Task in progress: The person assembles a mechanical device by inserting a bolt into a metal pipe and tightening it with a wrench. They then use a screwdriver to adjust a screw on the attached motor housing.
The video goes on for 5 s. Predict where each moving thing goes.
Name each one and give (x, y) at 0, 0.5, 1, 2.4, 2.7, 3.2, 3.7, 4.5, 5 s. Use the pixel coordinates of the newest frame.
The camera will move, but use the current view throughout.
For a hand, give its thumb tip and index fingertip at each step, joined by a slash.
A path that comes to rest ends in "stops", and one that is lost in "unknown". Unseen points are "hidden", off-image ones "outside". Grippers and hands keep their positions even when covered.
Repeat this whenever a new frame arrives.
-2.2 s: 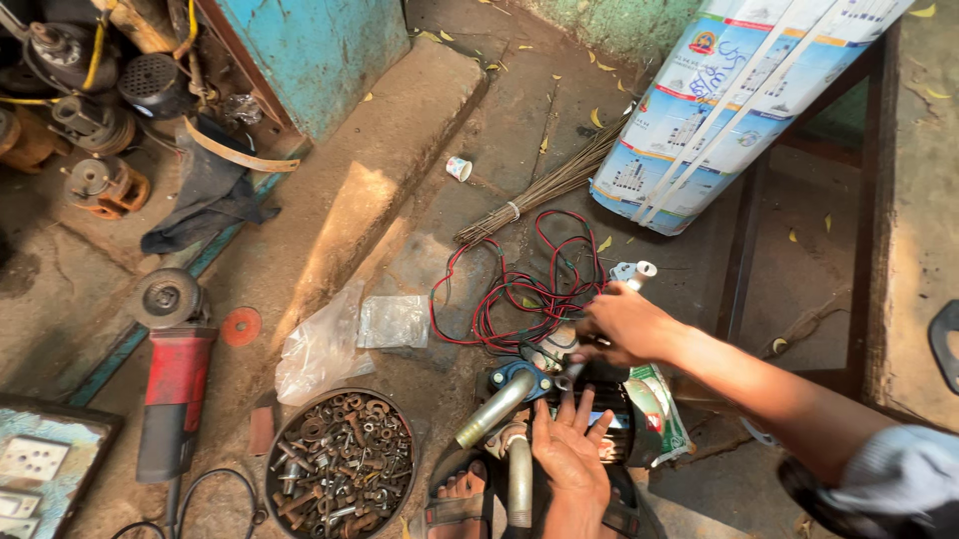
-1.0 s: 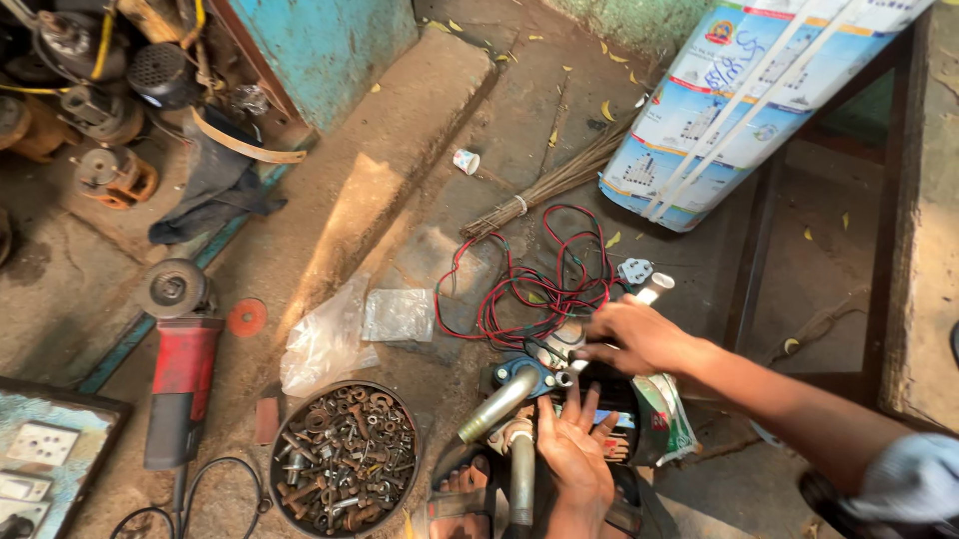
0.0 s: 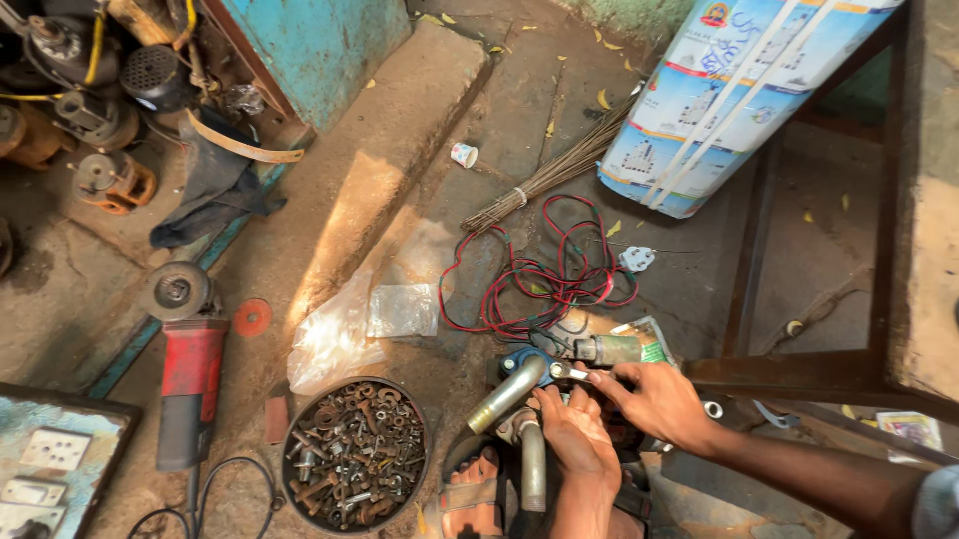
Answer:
silver ring wrench: (632, 389) (634, 315) (569, 300) (643, 352) (642, 382) (644, 324) (573, 305) stops
left hand: (535, 386)/(558, 357) (537, 390)/(549, 370) (543, 392)/(550, 378) (540, 388)/(556, 362) (537, 386)/(564, 370) (533, 398)/(548, 376) (533, 400)/(551, 380) (580, 406)/(566, 391) (648, 456)/(642, 400)
right hand: (595, 378)/(612, 390) (591, 342)/(628, 331) (568, 352)/(567, 321) (586, 364)/(609, 361) (591, 374)/(616, 386) (600, 340)/(632, 336) (569, 364)/(591, 321) (578, 344)/(563, 311) (577, 335)/(573, 304)

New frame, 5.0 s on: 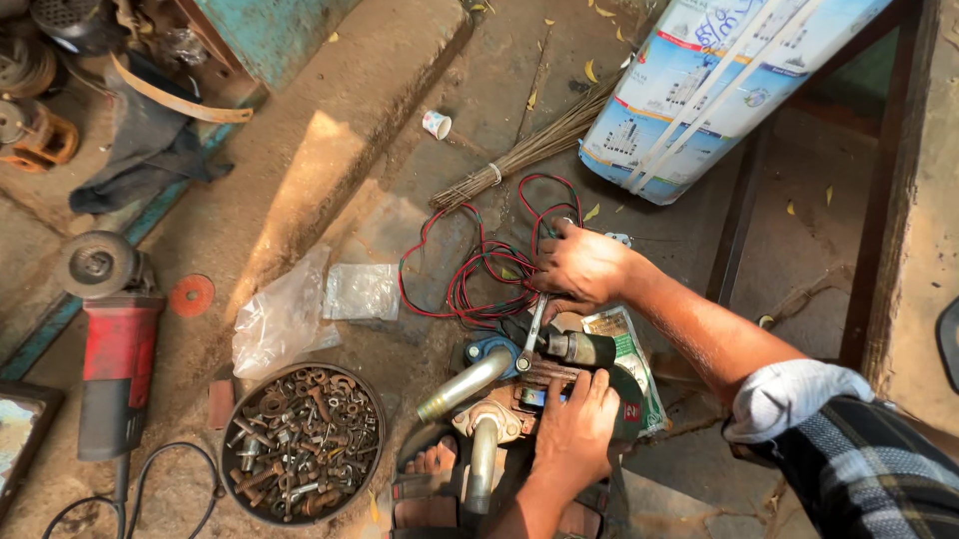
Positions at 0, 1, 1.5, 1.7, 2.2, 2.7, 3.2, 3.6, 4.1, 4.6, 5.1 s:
silver ring wrench: (542, 296) (619, 338) (586, 307) (571, 304) (573, 306) (577, 306) (587, 309) (624, 405) (636, 376) (590, 328) (579, 317)
water pump motor with bent metal pipes: (554, 395) (568, 408) (572, 400) (568, 402) (567, 404) (573, 402) (568, 396) (570, 419) (574, 404) stops
left hand: (614, 449)/(611, 392) (613, 436)/(587, 401) (579, 380)/(537, 366) (565, 378)/(537, 360) (532, 380)/(536, 365) (594, 389)/(531, 371) (610, 402)/(530, 371) (602, 409)/(530, 377) (608, 410)/(537, 374) (597, 404)/(536, 372) (596, 404)/(539, 369)
right hand: (548, 324)/(546, 290) (594, 360)/(646, 361) (575, 349)/(600, 305) (570, 332)/(599, 294) (572, 324)/(580, 292) (578, 324)/(594, 285) (585, 327)/(610, 295) (606, 398)/(640, 402) (637, 378)/(655, 375) (596, 336)/(605, 308) (593, 304)/(604, 296)

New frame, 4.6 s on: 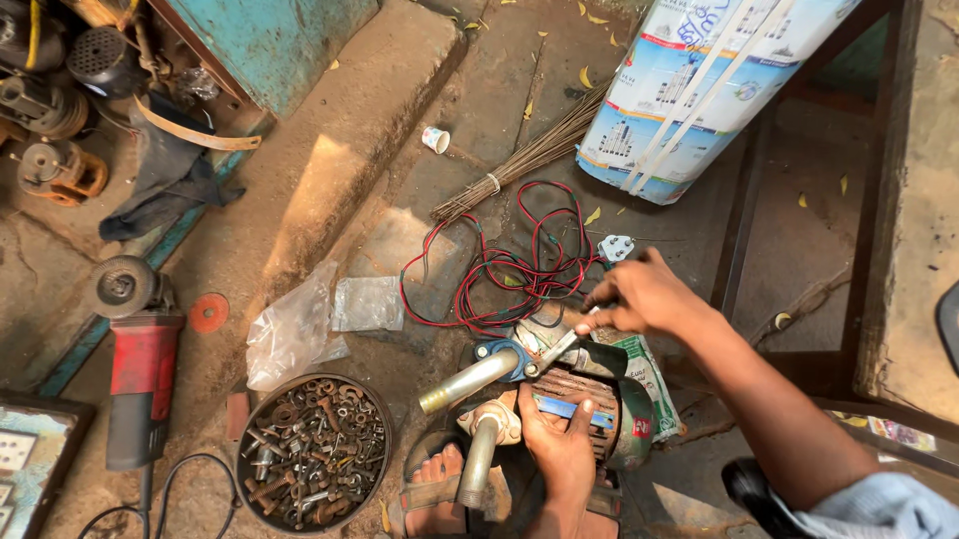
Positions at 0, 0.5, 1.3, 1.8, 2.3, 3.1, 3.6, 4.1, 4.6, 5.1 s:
silver ring wrench: (580, 329) (571, 320) (573, 329) (584, 327) (603, 363) (677, 327) (384, 180) (389, 374) (440, 411) (422, 403)
water pump motor with bent metal pipes: (563, 404) (561, 402) (558, 409) (560, 410) (560, 397) (576, 422) (561, 442) (546, 389) (531, 389) (533, 389)
left hand: (591, 405)/(532, 376) (590, 406)/(534, 373) (587, 411)/(534, 378) (590, 406)/(533, 375) (590, 393)/(533, 364) (601, 411)/(570, 392) (365, 217)/(379, 204) (384, 378)/(388, 370) (433, 427)/(431, 429) (424, 401)/(426, 408)
right hand: (585, 337)/(595, 309) (583, 306)/(596, 297) (578, 328)/(588, 308) (591, 331)/(607, 305) (602, 359)/(630, 344) (675, 343)/(669, 357) (519, 302)/(531, 307) (487, 327)/(480, 336) (448, 328)/(448, 359) (456, 331)/(442, 351)

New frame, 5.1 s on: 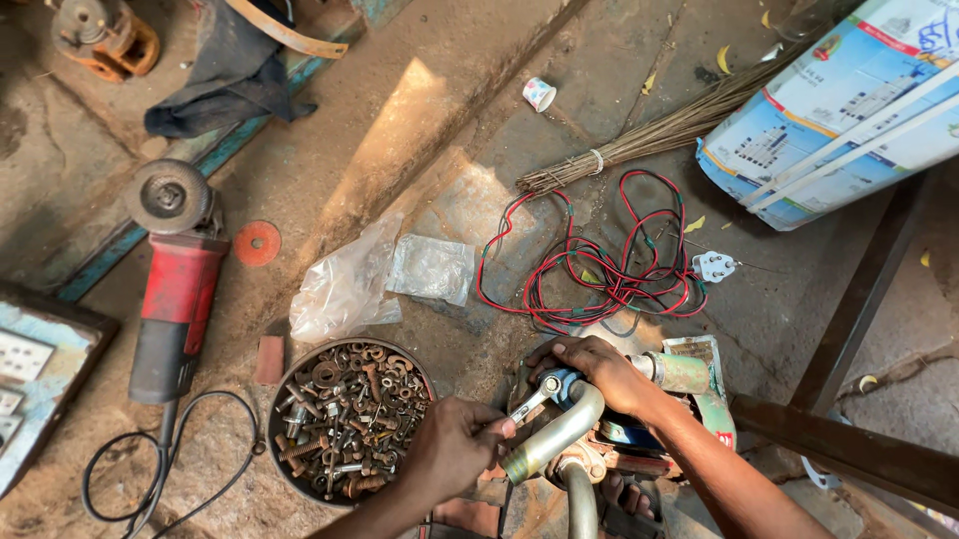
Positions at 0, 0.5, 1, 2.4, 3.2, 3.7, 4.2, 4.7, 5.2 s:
silver ring wrench: (505, 425) (490, 407) (491, 321) (506, 346) (506, 451) (510, 444) (489, 369) (499, 446) (512, 451)
left hand: (509, 426)/(506, 431) (494, 407)/(494, 413) (490, 334)/(482, 329) (500, 359)/(500, 353) (515, 459)/(522, 457) (518, 449)/(516, 443) (489, 384)/(482, 382) (494, 457)/(506, 452) (517, 463)/(524, 466)
right hand: (558, 351)/(533, 368) (553, 355)/(535, 377) (552, 362)/(534, 365) (541, 364)/(551, 378) (545, 375)/(539, 381) (541, 371)/(551, 381) (541, 372)/(552, 383) (555, 378)/(540, 368) (545, 370)/(554, 380)

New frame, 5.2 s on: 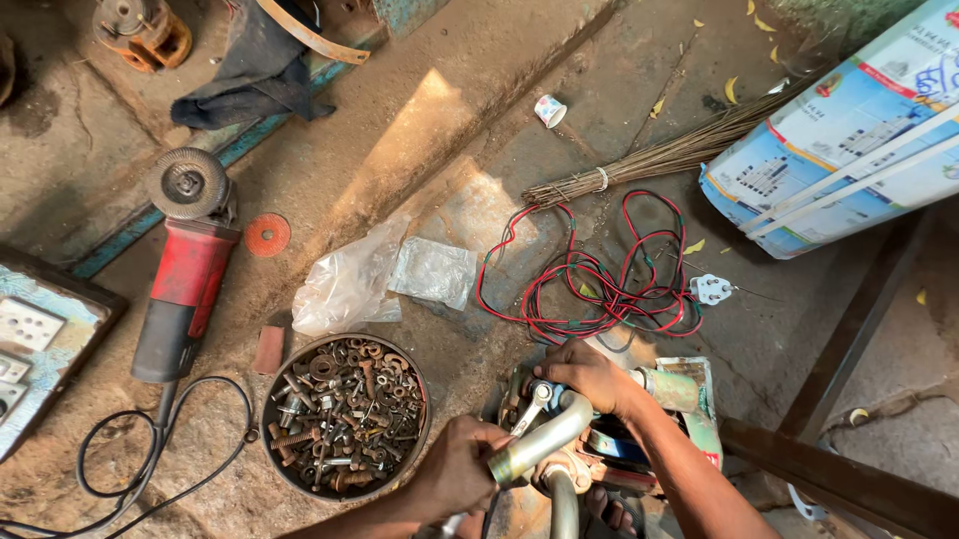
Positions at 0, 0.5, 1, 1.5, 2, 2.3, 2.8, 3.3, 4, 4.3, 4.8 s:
silver ring wrench: (503, 449) (492, 362) (515, 466) (501, 447) (505, 378) (491, 450) (520, 451) (534, 446) (537, 448) (524, 437) (511, 426)
left hand: (508, 461)/(515, 464) (490, 357)/(491, 352) (513, 461)/(525, 456) (523, 443)/(519, 447) (501, 383)/(509, 376) (498, 443)/(512, 444) (520, 446)/(535, 444) (536, 438)/(540, 438) (547, 448)/(543, 427) (511, 450)/(522, 441) (503, 451)/(515, 428)
right hand: (541, 374)/(548, 384) (543, 370)/(543, 372) (570, 374)/(550, 356) (571, 385)/(552, 366) (587, 382)/(570, 361) (589, 384)/(570, 361) (570, 371)/(559, 365) (567, 368)/(558, 365) (568, 374)/(553, 373) (571, 374)/(555, 368) (570, 371)/(558, 364)

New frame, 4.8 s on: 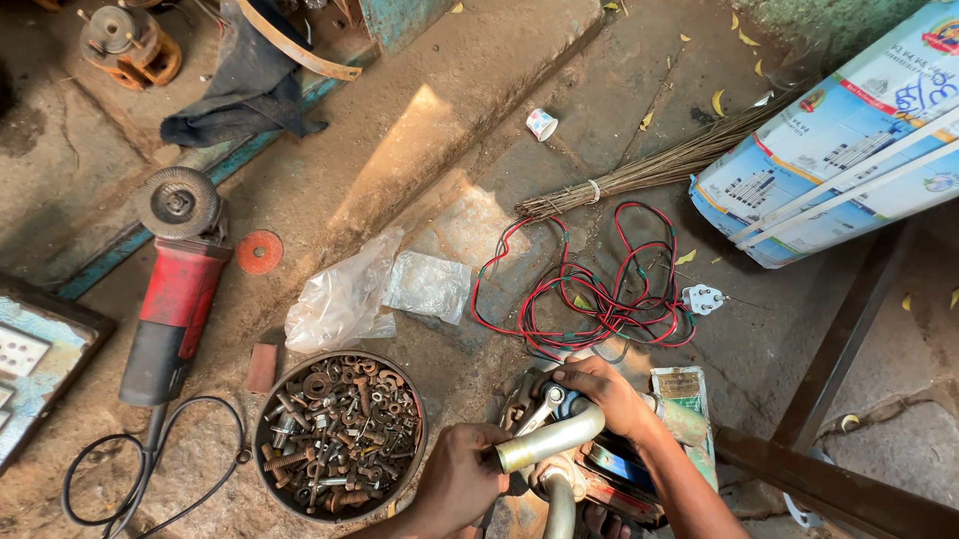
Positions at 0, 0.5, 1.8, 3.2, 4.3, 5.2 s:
silver ring wrench: (511, 448) (505, 443) (507, 383) (469, 455) (509, 402) (499, 446)
water pump motor with bent metal pipes: (614, 461) (617, 466) (620, 468) (677, 507) (701, 535) outside
left hand: (503, 474)/(515, 449) (519, 451)/(520, 450) (493, 388)/(491, 381) (464, 404)/(449, 427) (522, 369)/(497, 364) (502, 389)/(480, 406)
right hand: (569, 389)/(556, 382) (563, 383)/(556, 401) (579, 386)/(568, 385) (567, 493)/(574, 521) (625, 460)/(607, 497) (573, 529)/outside

